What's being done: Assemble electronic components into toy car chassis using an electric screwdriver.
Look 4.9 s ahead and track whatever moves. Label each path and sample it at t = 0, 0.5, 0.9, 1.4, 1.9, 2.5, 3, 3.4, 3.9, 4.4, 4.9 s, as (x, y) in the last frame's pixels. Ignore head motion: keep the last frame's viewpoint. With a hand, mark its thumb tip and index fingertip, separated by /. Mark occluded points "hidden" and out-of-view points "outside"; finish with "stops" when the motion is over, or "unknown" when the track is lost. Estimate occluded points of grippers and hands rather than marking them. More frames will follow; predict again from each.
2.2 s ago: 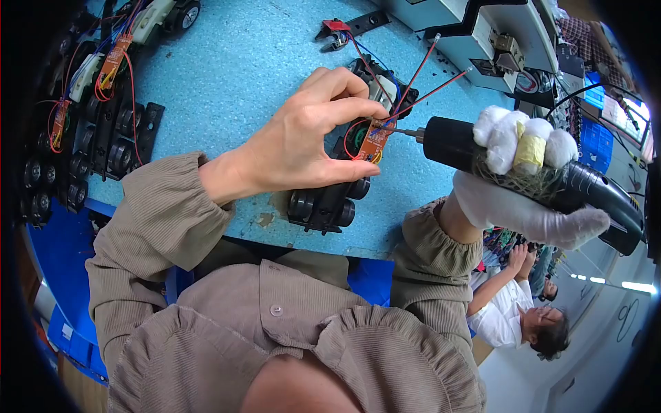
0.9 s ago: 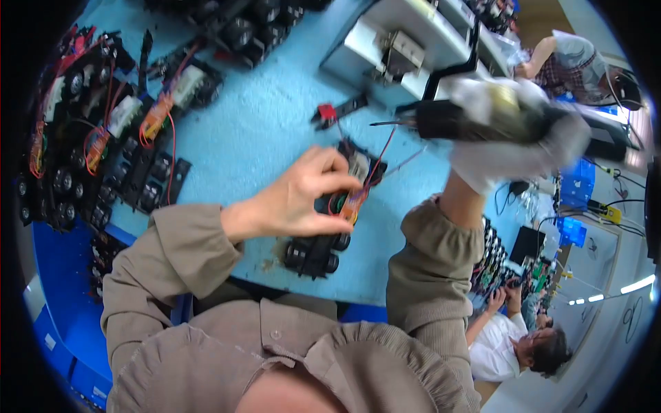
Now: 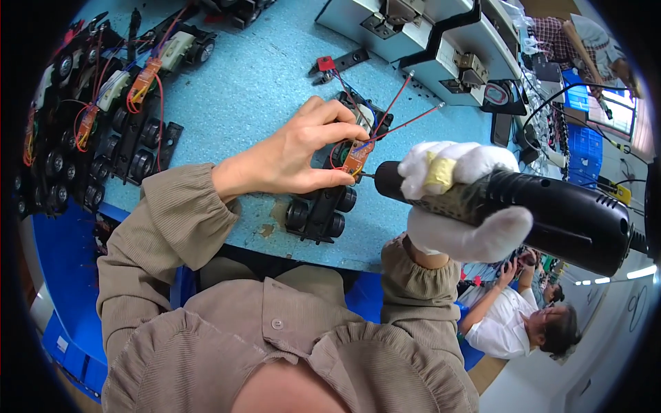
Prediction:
black electric screwdriver: (496, 204) (475, 260) (465, 194) (448, 206) (468, 212) (483, 209) (403, 157) (396, 174) (399, 180) (405, 184) (414, 187)
black toy truck chassis with wiring: (333, 173) (314, 177) (106, 308) (161, 308) hidden hidden hidden hidden hidden hidden hidden
black toy truck chassis with wiring: hidden hidden hidden hidden hidden (450, 228) (351, 199) (346, 199) (338, 198) stops
left hand: (345, 181)/(362, 140) (334, 186)/(321, 116) (110, 325)/(89, 295) (158, 309)/(148, 322) (122, 344)/(116, 347) (52, 238)/(39, 241) (321, 242)/(355, 240) (292, 160)/(307, 151) (273, 209)/(283, 192) (291, 139)/(310, 117) (272, 201)/(291, 188)
right hand: (525, 230)/(469, 166) (501, 279)/(461, 222) (513, 174)/(484, 171) (488, 174)/(464, 181) (494, 208)/(483, 211) (458, 215)/(463, 223) (364, 172)/(379, 167) (359, 178)/(368, 175) (371, 181)/(373, 179) (384, 178)/(381, 178) (412, 175)/(394, 178)

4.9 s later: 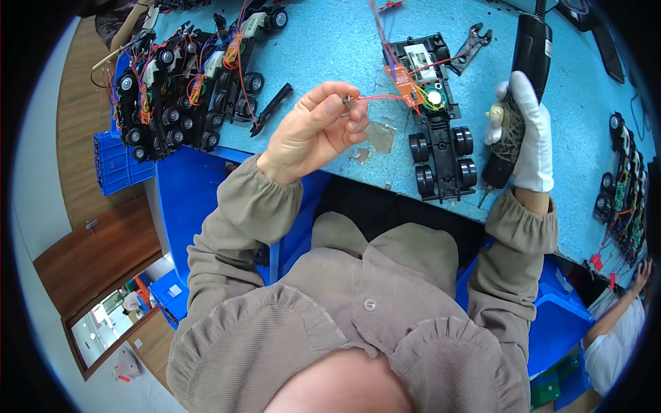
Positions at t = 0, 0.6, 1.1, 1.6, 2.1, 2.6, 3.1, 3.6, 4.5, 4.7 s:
black electric screwdriver: (518, 103) (570, 168) (550, 176) hidden (610, 87) (541, 68) (517, 60) hidden (519, 59) (500, 21)
black toy truck chassis with wiring: (436, 116) (436, 116) (433, 118) (429, 118) (432, 106) (431, 112) (433, 103) (429, 98) (434, 106) (432, 106)
left hand: (332, 102)/(355, 93) (414, 134)/(410, 124) (422, 127)/(422, 114) (423, 124)/(416, 78) (429, 105)/(417, 78) (433, 110)/(420, 80) (437, 111)/(411, 77) (415, 84)/(403, 54) (432, 53)/(435, 44) (433, 56)/(436, 46)
right hand: (507, 84)/(495, 98) (595, 183)/(569, 130) (553, 191)/(529, 135) unknown

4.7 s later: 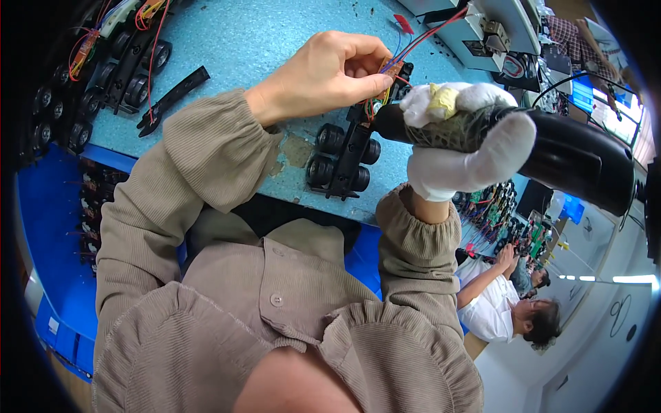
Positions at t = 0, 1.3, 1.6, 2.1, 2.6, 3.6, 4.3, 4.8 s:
black electric screwdriver: (506, 139) (544, 26) outside (557, 77) (521, 152) (557, 27) (533, 177) (518, 179)
left hand: (387, 86)/(388, 74) (368, 141)/(376, 88) (356, 153)/(373, 97) (359, 148)/(376, 104) (359, 150)/(375, 108) (359, 152)/(371, 107) (356, 138)/(378, 95) (361, 142)/(382, 97)
right hand: (530, 138)/(464, 92) (563, 35)/outside unknown

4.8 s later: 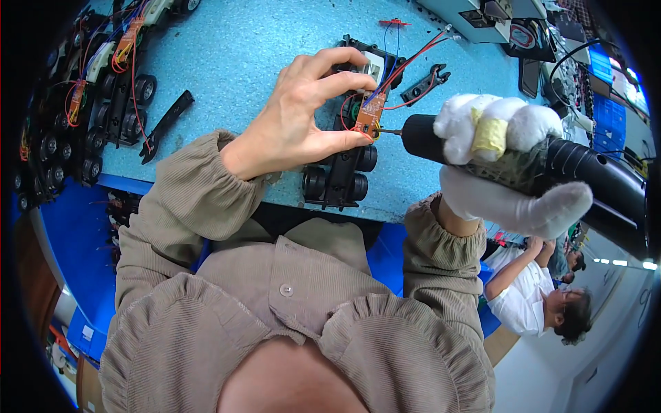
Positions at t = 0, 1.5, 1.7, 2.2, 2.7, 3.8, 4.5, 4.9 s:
black electric screwdriver: (527, 167) (481, 207) (549, 168) (486, 132) (385, 83) (415, 112) (371, 54) (368, 55)
black toy truck chassis with wiring: (351, 124) (182, 173) hidden hidden hidden hidden hidden hidden
black toy truck chassis with wiring: hidden hidden (499, 163) (446, 138) (313, 123) (326, 118) (312, 126) (311, 131)
left hand: (355, 138)/(368, 87) (174, 210)/(165, 211) (154, 171)/(151, 170) (58, 231)/(40, 240) (322, 227)/(346, 212) (264, 87)/(254, 84) (304, 68)/(310, 49) (291, 72)/(308, 50)
right hand: (583, 232)/(522, 148) (530, 189)/(507, 182) (529, 151)/(523, 157) (454, 118)/(461, 121) (335, 102)/(359, 98) (361, 128)/(372, 125) (314, 88)/(330, 68) (314, 91)/(326, 72)

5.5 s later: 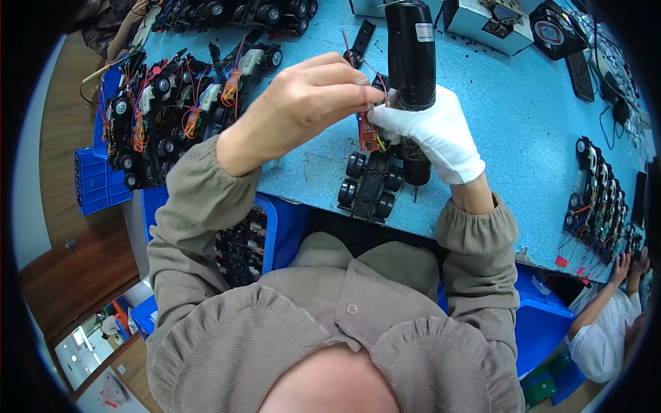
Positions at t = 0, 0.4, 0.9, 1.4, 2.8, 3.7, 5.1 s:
black electric screwdriver: (413, 91) (462, 91) (510, 169) (503, 172) (507, 119) (503, 191) (462, 86)
black toy truck chassis with wiring: (378, 153) (383, 151) (383, 151) (388, 141) (404, 146) stops
left hand: (361, 106)/(375, 90) (323, 187)/(317, 185) (374, 161)/(375, 148) (372, 147)/(364, 132) (400, 143)/(394, 111) (405, 155)/(382, 125) (415, 106)/(408, 88)
right hand: (374, 117)/(384, 106) (421, 84)/(429, 87) (515, 165)/(503, 140) (504, 171)/(488, 150) (572, 127)/(499, 93) (578, 167)/(512, 121) (452, 67)/(425, 72)

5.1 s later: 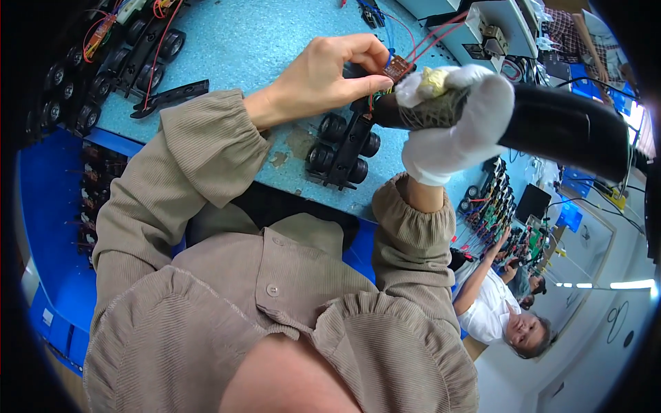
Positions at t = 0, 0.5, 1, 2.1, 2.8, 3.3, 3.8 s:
black electric screwdriver: (496, 119) (466, 198) outside (521, 131) (562, 28) (563, 86) (520, 161)
left hand: (386, 86)/(384, 66) (360, 90)/(359, 67) (356, 114)/(362, 80) (365, 131)/(381, 88) (364, 140)/(376, 98) (362, 134)/(377, 92) (362, 136)/(379, 91)
right hand: (506, 107)/(453, 79) (441, 228)/(430, 151) unknown

